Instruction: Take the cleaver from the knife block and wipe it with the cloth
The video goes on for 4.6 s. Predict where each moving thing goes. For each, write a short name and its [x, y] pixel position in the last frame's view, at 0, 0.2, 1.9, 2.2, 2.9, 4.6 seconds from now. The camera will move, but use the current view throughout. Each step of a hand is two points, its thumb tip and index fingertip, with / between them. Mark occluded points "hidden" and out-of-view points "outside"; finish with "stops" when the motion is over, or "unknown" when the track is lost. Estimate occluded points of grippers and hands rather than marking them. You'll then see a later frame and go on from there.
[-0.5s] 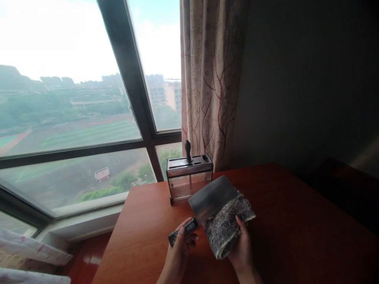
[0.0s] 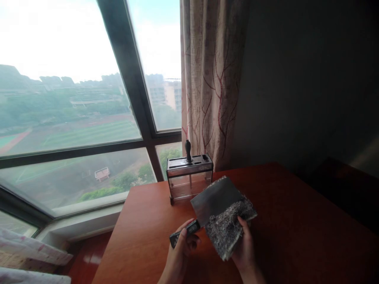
steel cleaver with dark handle: [209, 205] [207, 204] [213, 205] [214, 206] [217, 208] [208, 207]
folded grey fluffy cloth: [229, 226] [227, 224] hidden hidden [233, 209] [214, 215]
left hand: [185, 228]/[192, 220] [184, 227]/[189, 217] [193, 232]/[198, 222] [199, 239]/[202, 224] [197, 233]/[201, 224] [195, 231]/[197, 222]

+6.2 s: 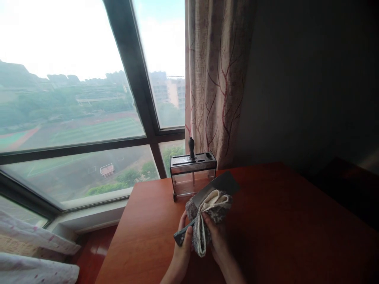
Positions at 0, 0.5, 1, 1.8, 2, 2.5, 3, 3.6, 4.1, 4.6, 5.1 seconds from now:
steel cleaver with dark handle: [204, 199] [206, 201] [210, 202] [215, 205] [216, 207] [211, 205] [206, 198] [215, 202] [213, 206] [209, 200] [207, 196]
folded grey fluffy cloth: [207, 216] [223, 213] [211, 215] [228, 209] [238, 203] [228, 208] [207, 215] [225, 207] [239, 202] [211, 211] [204, 213]
left hand: [190, 225]/[186, 209] [189, 225]/[187, 207] [195, 230]/[193, 211] [196, 232]/[197, 215] [192, 231]/[196, 220] [189, 226]/[193, 214] [191, 227]/[192, 217] [199, 231]/[201, 218] [188, 225]/[195, 218] [195, 226]/[191, 209] [189, 227]/[189, 211]
right hand: [205, 213]/[206, 204] [218, 212]/[218, 205] [214, 212]/[210, 207] [229, 205]/[224, 200] [244, 197]/[235, 193] [230, 202]/[223, 200] [206, 214]/[204, 206] [229, 202]/[224, 199] [241, 197]/[236, 192] [215, 206]/[208, 204] [203, 213]/[207, 202]

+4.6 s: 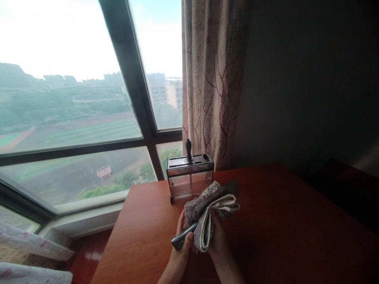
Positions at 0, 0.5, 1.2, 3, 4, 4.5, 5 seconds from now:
steel cleaver with dark handle: [206, 203] [204, 199] [202, 207] [200, 218] [198, 216] [197, 216] [200, 220]
folded grey fluffy cloth: [208, 215] [200, 216] [224, 207] hidden [235, 217] stops
left hand: [191, 230]/[188, 212] [185, 231]/[186, 214] [179, 229]/[187, 219] [171, 221]/[176, 224] [168, 219]/[174, 221] [168, 222]/[174, 224] [170, 224]/[176, 225]
right hand: [212, 209]/[205, 207] [199, 217]/[203, 205] [226, 200]/[217, 195] unknown

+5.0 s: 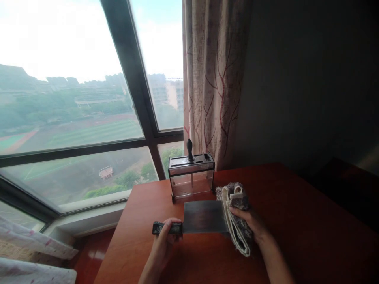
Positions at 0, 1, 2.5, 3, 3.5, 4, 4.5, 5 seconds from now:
steel cleaver with dark handle: [201, 218] [207, 209] [208, 211] [204, 221] [204, 235] [207, 243] [209, 240] [202, 233]
folded grey fluffy cloth: [236, 216] [228, 215] [238, 205] [237, 218] [237, 231] [227, 233] [207, 221] [227, 227]
left hand: [173, 221]/[178, 223] [184, 222]/[186, 212] [183, 226]/[191, 224] [176, 220]/[182, 223] [178, 223]/[184, 228] [182, 223]/[187, 229] [183, 222]/[186, 226] [176, 219]/[182, 225]
right hand: [231, 208]/[228, 207] [234, 212]/[228, 209] [239, 198]/[234, 193] [233, 219]/[226, 198] [238, 237]/[225, 224] [225, 242]/[213, 228] [204, 229]/[198, 213] [223, 235]/[213, 220]

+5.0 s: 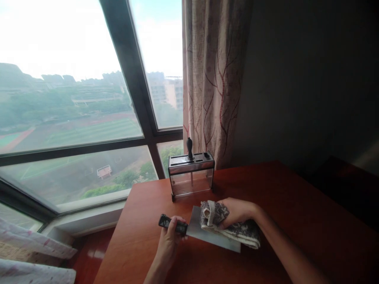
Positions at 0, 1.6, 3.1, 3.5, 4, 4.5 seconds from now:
steel cleaver with dark handle: [203, 230] [207, 238] [204, 236] [196, 228] [200, 236] [195, 226]
folded grey fluffy cloth: [227, 224] [205, 222] [203, 214] [218, 218] [207, 222] [232, 230]
left hand: [177, 217]/[182, 222] [183, 219]/[186, 223] [181, 219]/[186, 225] [172, 216]/[177, 222] [175, 217]/[178, 222] [166, 214]/[172, 220]
right hand: [224, 232]/[214, 217] [199, 228]/[197, 215] [199, 221]/[193, 205] [210, 221]/[202, 208] [199, 227]/[196, 214] [222, 230]/[218, 224]

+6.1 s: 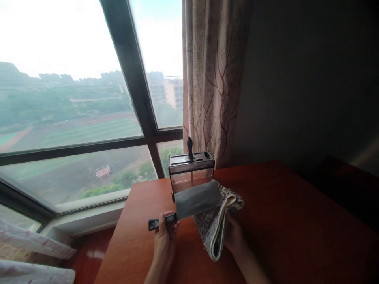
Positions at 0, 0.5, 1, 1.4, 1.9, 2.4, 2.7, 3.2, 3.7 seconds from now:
steel cleaver with dark handle: [191, 203] [205, 202] [207, 200] [207, 198] [205, 198] [209, 202] [208, 198] [207, 197] [205, 204]
folded grey fluffy cloth: hidden [227, 202] [227, 202] [211, 208] [214, 211] [230, 203] [210, 209] [201, 215] [198, 221]
left hand: [165, 213]/[170, 214] [176, 218]/[184, 213] [186, 220]/[190, 215] [189, 223]/[192, 215] [183, 219]/[189, 214] [185, 219]/[185, 207] [191, 222]/[185, 205] [185, 219]/[181, 206] [179, 217]/[177, 205]

